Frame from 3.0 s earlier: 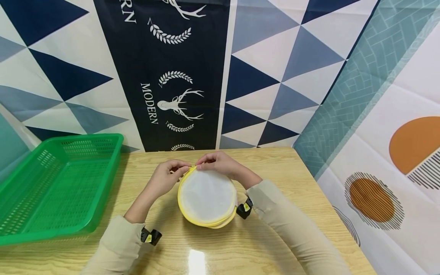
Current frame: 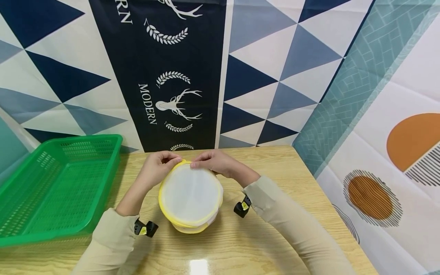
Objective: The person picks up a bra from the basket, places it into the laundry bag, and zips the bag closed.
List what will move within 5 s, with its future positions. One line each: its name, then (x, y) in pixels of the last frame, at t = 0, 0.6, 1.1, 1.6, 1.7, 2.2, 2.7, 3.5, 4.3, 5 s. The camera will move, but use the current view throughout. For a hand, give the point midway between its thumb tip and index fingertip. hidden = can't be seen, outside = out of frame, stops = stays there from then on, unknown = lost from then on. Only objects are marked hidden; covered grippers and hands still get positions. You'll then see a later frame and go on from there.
white mesh laundry bag with yellow zipper trim: (190, 196) (189, 197) (190, 197) (193, 197) (196, 196) (196, 195) (197, 196) stops
right hand: (198, 166) (200, 170) (202, 168) (206, 169) (208, 168) (205, 167) (197, 167) (203, 166) (198, 168) (201, 165)

